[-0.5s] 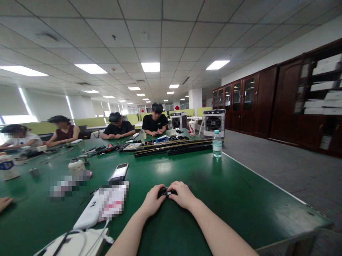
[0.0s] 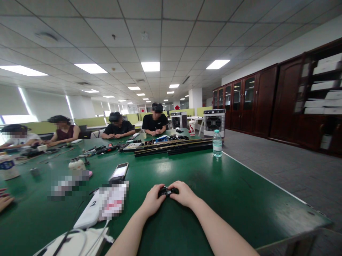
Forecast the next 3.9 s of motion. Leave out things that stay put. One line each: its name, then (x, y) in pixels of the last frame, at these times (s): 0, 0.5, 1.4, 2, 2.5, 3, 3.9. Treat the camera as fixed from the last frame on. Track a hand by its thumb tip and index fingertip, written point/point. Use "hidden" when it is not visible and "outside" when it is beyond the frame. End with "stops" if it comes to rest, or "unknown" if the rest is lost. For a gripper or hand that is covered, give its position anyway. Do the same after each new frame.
right hand: (171, 196)/(167, 190) (172, 195)/(169, 187) (173, 194)/(169, 188) (171, 195)/(167, 189) (170, 196)/(166, 192) (172, 191)/(169, 188) (177, 178)/(175, 172)

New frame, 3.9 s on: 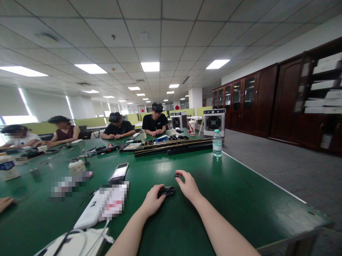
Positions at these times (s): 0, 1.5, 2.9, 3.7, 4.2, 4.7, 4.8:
small black earbud: (177, 175) (172, 185) hidden hidden hidden hidden hidden
right hand: (177, 178)/(175, 173) (173, 188)/(170, 183) (169, 195)/(166, 192) (172, 194)/(168, 187) stops

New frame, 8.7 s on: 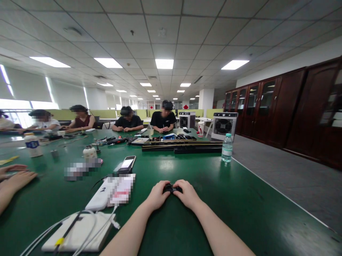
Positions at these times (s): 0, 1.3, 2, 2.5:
right hand: (175, 192)/(172, 188) (184, 179)/(181, 175) (189, 174)/(186, 169) (188, 176)/(184, 171)

